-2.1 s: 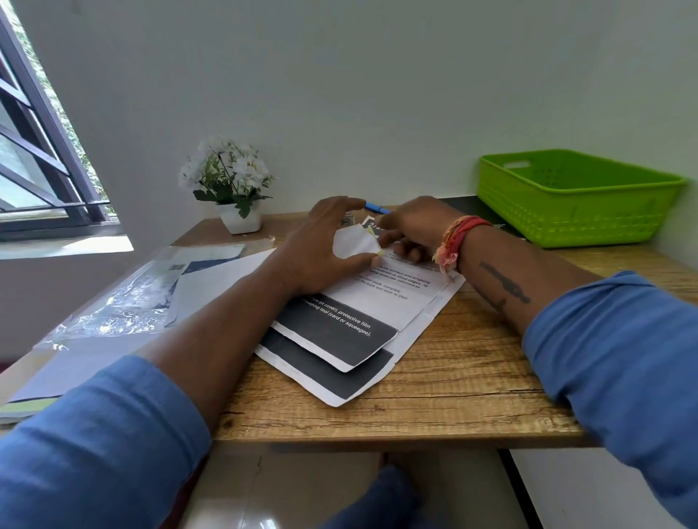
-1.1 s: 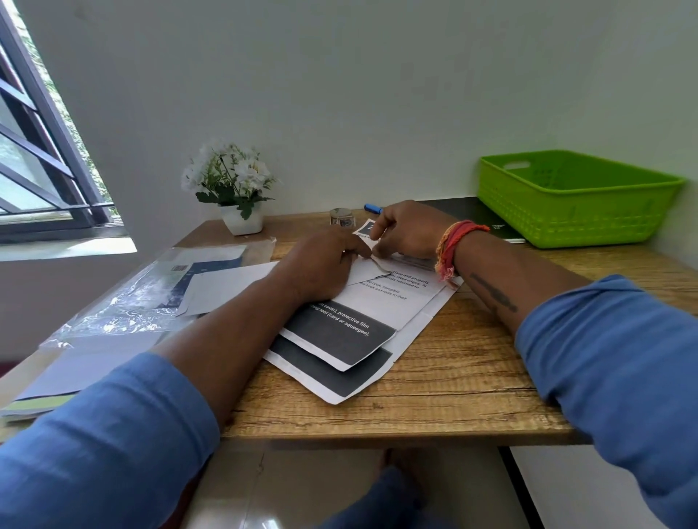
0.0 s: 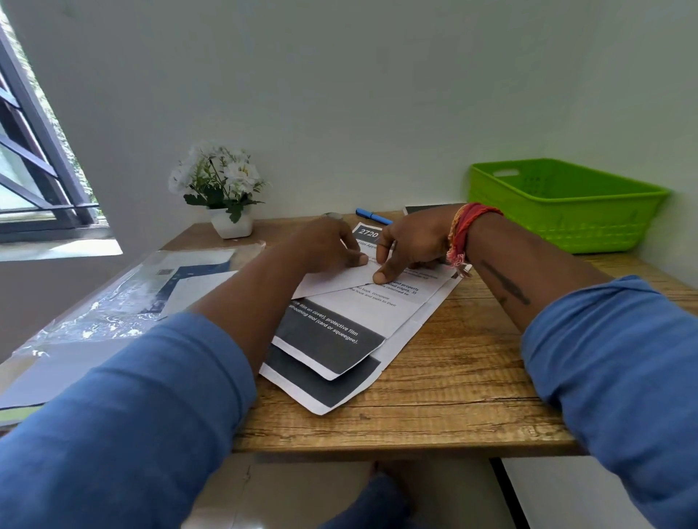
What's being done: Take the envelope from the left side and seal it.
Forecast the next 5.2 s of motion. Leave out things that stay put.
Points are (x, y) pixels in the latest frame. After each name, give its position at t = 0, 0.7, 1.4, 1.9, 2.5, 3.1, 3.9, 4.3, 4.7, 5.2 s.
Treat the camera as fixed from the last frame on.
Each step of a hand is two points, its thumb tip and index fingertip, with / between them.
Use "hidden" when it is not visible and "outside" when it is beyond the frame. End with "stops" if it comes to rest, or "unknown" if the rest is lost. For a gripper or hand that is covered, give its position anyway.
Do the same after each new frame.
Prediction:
white envelope: (312, 284) (261, 261) (289, 169) (352, 169) (297, 273) (332, 286) (346, 269) (340, 268) stops
small roll of stamps: (333, 216) (333, 216) (333, 216) (333, 216) (333, 216) (333, 216) (333, 216) (362, 211) (335, 181) (348, 181)
left hand: (368, 257)/(355, 253) (368, 225)/(358, 224) (375, 130)/(373, 148) (303, 168)/(316, 175) (252, 261)/(252, 239) (329, 273)/(322, 251) (333, 238)/(338, 238) (345, 224)/(353, 232) (348, 191)/(348, 203) (364, 203)/(358, 204)
right hand: (374, 277)/(379, 263) (368, 252)/(380, 255) (375, 167)/(372, 156) (391, 204)/(369, 148) (327, 278)/(321, 257) (337, 275)/(331, 253) (390, 214)/(380, 213) (373, 220)/(371, 216) (353, 203)/(349, 202) (370, 195)/(360, 177)

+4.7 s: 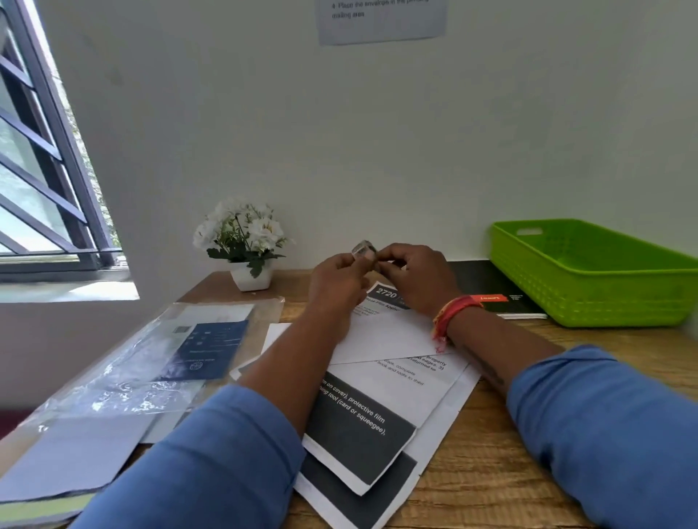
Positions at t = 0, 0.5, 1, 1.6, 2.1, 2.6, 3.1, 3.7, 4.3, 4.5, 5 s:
small roll of stamps: (364, 251) (378, 253) (379, 263) (382, 265) (385, 264) (384, 268) (382, 268) (387, 265) (387, 266) (387, 267) (369, 263)
left hand: (372, 253)/(372, 264) (389, 266)/(383, 267) (388, 269)/(392, 269) (393, 272)/(391, 273) (392, 273)/(390, 273) (390, 274)/(390, 273) (392, 273)/(392, 273) (393, 275)/(391, 274) (389, 278)/(388, 272) (389, 279)/(387, 273) (367, 273)/(371, 271)
right hand: (378, 264)/(373, 263) (396, 259)/(385, 240) (383, 260)/(386, 259) (391, 260)/(387, 260) (397, 253)/(391, 257) (392, 262)/(392, 261) (393, 264)/(393, 259) (403, 253)/(403, 253) (403, 256)/(405, 259) (407, 254)/(410, 257) (413, 256)/(414, 257)

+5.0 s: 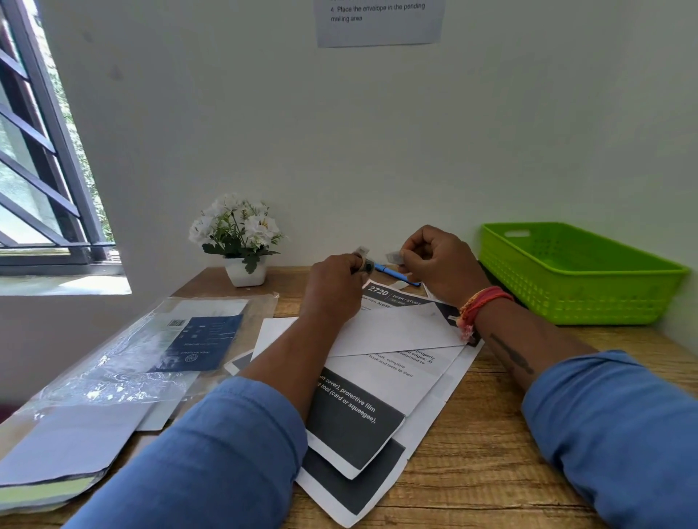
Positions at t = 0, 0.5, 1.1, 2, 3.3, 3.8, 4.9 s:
white envelope: (362, 332) (362, 332) (362, 332) (315, 331) stops
small roll of stamps: (362, 261) (350, 282) (346, 282) (339, 282) stops
small square stamp: (395, 259) (394, 271) (409, 284) hidden (414, 318) stops
left hand: (360, 270)/(364, 269) (338, 278)/(347, 280) (384, 284)/(391, 287) (403, 309)/(406, 310) (406, 308)/(408, 305) (403, 309)/(407, 309) (399, 307)/(389, 304)
right hand: (405, 254)/(406, 256) (405, 265)/(404, 265) (424, 276)/(423, 276) (421, 300)/(420, 304) (432, 309)/(410, 322) (437, 301)/(416, 311) (431, 310)/(415, 311)

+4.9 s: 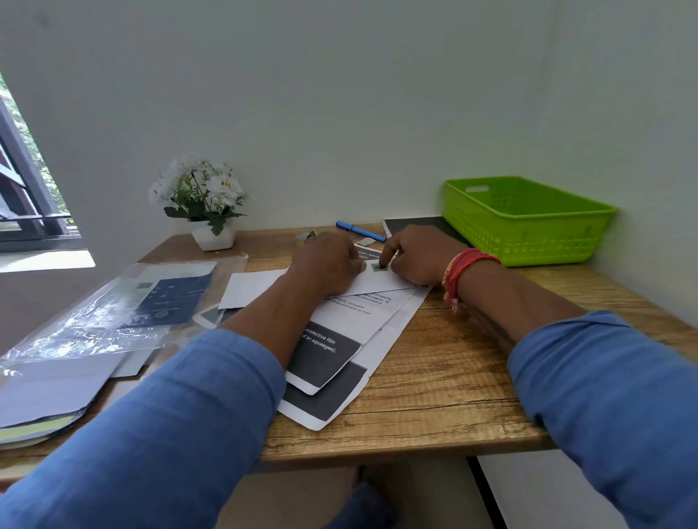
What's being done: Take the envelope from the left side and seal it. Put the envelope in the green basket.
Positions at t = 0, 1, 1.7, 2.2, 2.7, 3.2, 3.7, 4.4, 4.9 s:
white envelope: (279, 281) (358, 263) (347, 235) (352, 225) (379, 195) (407, 172) (501, 160) (513, 214) (544, 213)
small square stamp: (378, 267) (395, 229) (410, 214) (417, 203) (437, 149) (429, 104) hidden hidden hidden
left hand: (364, 259)/(355, 257) (369, 212)/(370, 212) (268, 207)/(266, 210) (273, 196)/(271, 201) (310, 203)/(311, 204) (356, 215)/(358, 219) (480, 181)/(485, 176) (480, 218)/(486, 221) (366, 268)/(331, 246)
right hand: (393, 259)/(379, 261) (382, 223)/(386, 224) (402, 225)/(403, 215) (423, 207)/(422, 197) (450, 175)/(451, 175) (420, 179)/(415, 197) (499, 192)/(488, 163) (546, 198)/(525, 205) (384, 258)/(398, 246)

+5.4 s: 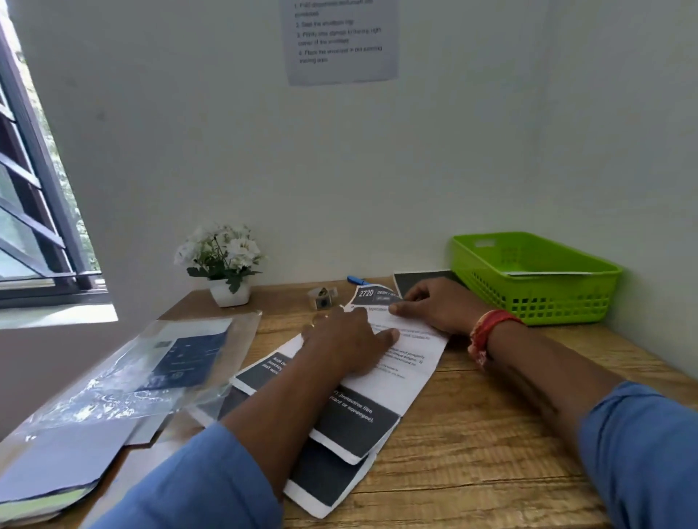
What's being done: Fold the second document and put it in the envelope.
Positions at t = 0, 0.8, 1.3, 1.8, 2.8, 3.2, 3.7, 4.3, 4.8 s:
left hand: (396, 331)/(362, 319) (360, 322)/(378, 319) (382, 324)/(389, 315) (378, 323)/(394, 315) (393, 328)/(379, 312) (387, 326)/(379, 319) (383, 326)/(380, 313) (383, 327)/(380, 313) (385, 327)/(374, 327)
right hand: (388, 309)/(403, 310) (392, 302)/(394, 327) (388, 334)/(388, 328) (405, 337)/(416, 330) (414, 319)/(393, 320) (392, 305)/(382, 309) (379, 305)/(385, 310) (380, 301)/(381, 304) (375, 298)/(378, 293)

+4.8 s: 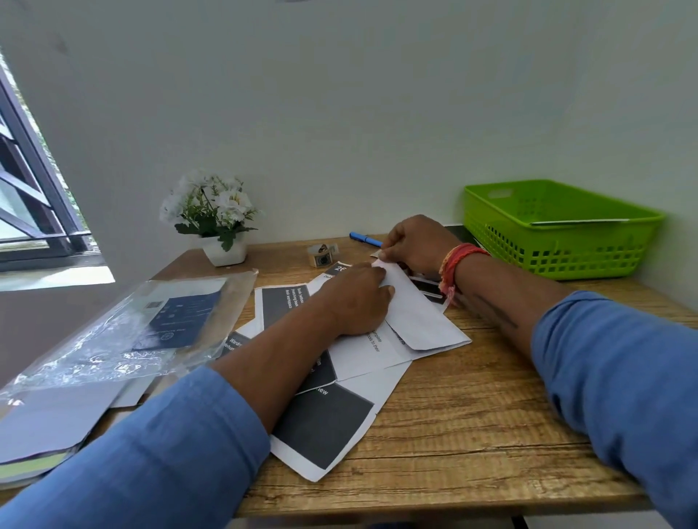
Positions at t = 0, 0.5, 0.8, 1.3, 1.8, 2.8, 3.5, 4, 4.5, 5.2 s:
printed document with dark bands: (368, 340) (369, 340) (371, 339) (373, 339) (386, 322) (348, 325) (353, 330) stops
left hand: (389, 284)/(378, 285) (391, 285)/(380, 282) (391, 284)/(380, 282) (392, 284)/(379, 287) (388, 276)/(376, 277) (330, 274)/(330, 258) (365, 276)/(367, 271) (364, 278)/(367, 274) (343, 283)/(355, 274) (342, 285)/(353, 276)
right hand: (379, 254)/(382, 249) (379, 237)/(389, 242) (378, 252)/(387, 256) (390, 241)/(395, 257) (391, 245)/(410, 257) (369, 292)/(375, 288) (379, 307)/(394, 295) (411, 345)/(413, 323) (388, 278)/(369, 288) (360, 271)/(361, 270)

